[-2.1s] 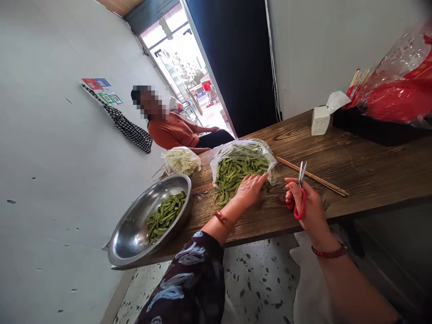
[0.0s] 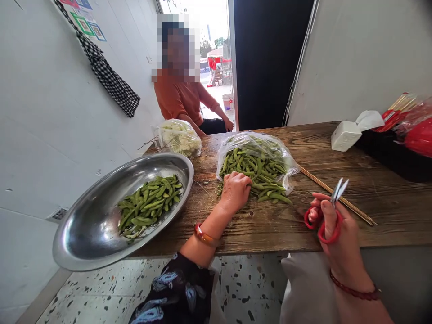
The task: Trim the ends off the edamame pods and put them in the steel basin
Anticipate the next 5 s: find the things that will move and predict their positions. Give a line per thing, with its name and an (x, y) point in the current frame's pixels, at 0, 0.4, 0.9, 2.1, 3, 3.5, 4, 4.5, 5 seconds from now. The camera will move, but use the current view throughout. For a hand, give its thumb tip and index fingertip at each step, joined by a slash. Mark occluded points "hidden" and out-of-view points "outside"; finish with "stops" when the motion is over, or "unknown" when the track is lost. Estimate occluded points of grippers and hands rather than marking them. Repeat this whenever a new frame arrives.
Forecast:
red-handled scissors: (329, 212) (328, 212) (270, 210) (266, 215) (260, 219) (259, 219) (263, 216) (262, 219) (261, 220)
green edamame pod: hidden (244, 191) (244, 204) (244, 195) (250, 205) (247, 208) (242, 195) (250, 205) (245, 208)
left hand: (249, 188)/(251, 186) (236, 193)/(240, 195) (235, 208)/(238, 211) (245, 202)/(248, 205) (254, 212)/(253, 219) (253, 212)/(255, 220) (241, 201)/(241, 199) (252, 209)/(253, 206) (256, 213)/(257, 211)
right hand: (324, 201)/(314, 196) (323, 203)/(315, 198) (258, 206)/(258, 195) (257, 221)/(256, 204) (251, 224)/(251, 214) (254, 229)/(253, 221) (253, 219)/(253, 199) (252, 223)/(250, 204) (251, 225)/(250, 208)

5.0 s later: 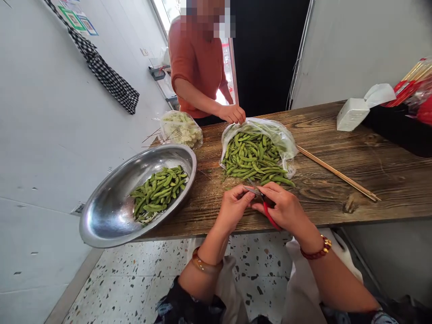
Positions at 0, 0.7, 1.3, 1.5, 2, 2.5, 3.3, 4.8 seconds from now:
red-handled scissors: (263, 201) (271, 191) (265, 195) (264, 195) (263, 197) (264, 196) (250, 204) (251, 201)
green edamame pod: (247, 191) (236, 187) (240, 185) (240, 186) (204, 183) (204, 183) (204, 183) hidden
left hand: (257, 193)/(258, 193) (232, 180)/(231, 186) (239, 192)/(239, 189) (238, 193)/(238, 192) (230, 187)/(230, 185) (234, 192)/(234, 187) (243, 199)/(246, 196) (240, 196)/(241, 198)
right hand: (253, 206)/(251, 191) (263, 191)/(264, 181) (259, 198)/(261, 187) (259, 198)/(260, 188) (258, 201)/(259, 189) (259, 200)/(260, 189) (241, 210)/(240, 197) (245, 206)/(245, 198)

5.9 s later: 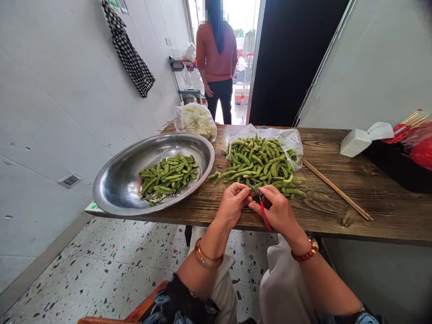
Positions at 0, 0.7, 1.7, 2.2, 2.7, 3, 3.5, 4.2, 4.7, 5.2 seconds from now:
red-handled scissors: (262, 203) (264, 200) (276, 197) (274, 195) (276, 198) (276, 196) (276, 199) (274, 157) (289, 152) (280, 158)
green edamame pod: (252, 189) (244, 185) hidden hidden hidden hidden hidden hidden hidden hidden
green edamame pod: hidden hidden hidden hidden hidden hidden hidden (242, 181) (264, 156) (271, 151)
left hand: (252, 190)/(246, 190) (247, 185)/(244, 188) (248, 190)/(246, 191) (241, 187)/(239, 188) (240, 181)/(241, 183) (238, 180)/(242, 182) (244, 184)/(244, 183) (246, 183)/(244, 186) (269, 156)/(266, 160) (274, 152)/(275, 155)
right hand: (251, 203)/(253, 192) (256, 205)/(257, 196) (268, 199)/(271, 189) (268, 199)/(272, 189) (269, 199)/(272, 190) (268, 200)/(272, 190) (269, 201)/(271, 190) (268, 160)/(268, 152) (281, 150)/(284, 141) (273, 163)/(273, 151)

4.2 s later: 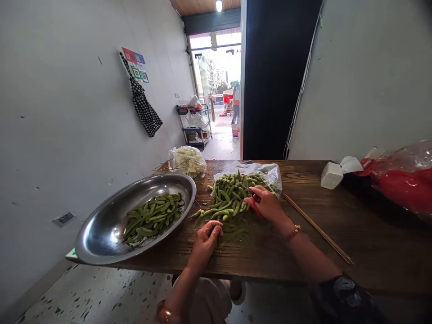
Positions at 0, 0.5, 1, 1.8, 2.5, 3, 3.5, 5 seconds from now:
red-handled scissors: (252, 196) (265, 191) (255, 198) stops
green edamame pod: (219, 223) (236, 199) (246, 192) (243, 198) (235, 190) (243, 193) (239, 193) (240, 190)
left hand: (222, 226)/(223, 227) (239, 200)/(239, 202) (248, 193)/(250, 196) (250, 199)/(254, 200) (232, 186)/(229, 189) (240, 189)/(238, 194) (235, 187)/(234, 192) (240, 189)/(242, 193)
right hand: (245, 200)/(247, 191) (257, 190)/(260, 181) (250, 203)/(249, 191) (248, 208)/(246, 198) (247, 206)/(248, 194) stops

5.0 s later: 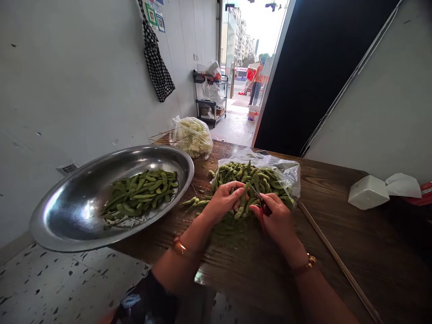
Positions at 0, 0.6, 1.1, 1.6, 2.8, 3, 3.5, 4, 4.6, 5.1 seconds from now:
green edamame pod: (246, 187) (253, 196) (246, 195) (242, 188) (242, 190) (244, 192) hidden hidden hidden hidden
left hand: (247, 188)/(248, 191) (257, 202)/(260, 204) (250, 197)/(249, 196) (242, 184)/(237, 184) (249, 188)/(245, 190) (243, 184)/(240, 189) (247, 201)/(242, 203) (249, 199)/(250, 200) (256, 200)/(254, 202) (252, 203)/(254, 203)
right hand: (253, 206)/(255, 195) (251, 209)/(253, 198) (251, 210)/(252, 201) (250, 209)/(253, 198) (249, 209)/(252, 198) (250, 207)/(253, 197) (258, 201)/(259, 193) (257, 202)/(260, 192) (250, 210)/(252, 199) (249, 211)/(251, 204)

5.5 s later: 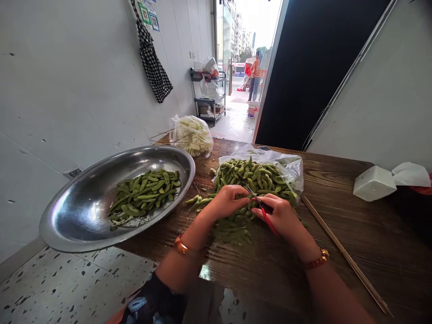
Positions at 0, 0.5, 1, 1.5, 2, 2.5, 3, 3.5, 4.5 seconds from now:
green edamame pod: (251, 198) (250, 200) (243, 186) (244, 185) (252, 189) (252, 189) (252, 192) (252, 189) hidden
left hand: (251, 201)/(253, 201) (251, 204)/(253, 204) (247, 189)/(245, 188) (243, 183)/(238, 182) (252, 188)/(246, 188) (251, 189)/(246, 190) (253, 191)/(247, 190) (252, 187)/(245, 187) (217, 244)/(214, 211)
right hand: (253, 210)/(252, 205) (252, 210)/(252, 205) (254, 205)/(255, 198) (252, 207)/(255, 195) (256, 202)/(259, 193) (255, 202)/(257, 194) (254, 202)/(257, 193) (254, 202)/(256, 197) (253, 208)/(255, 199)

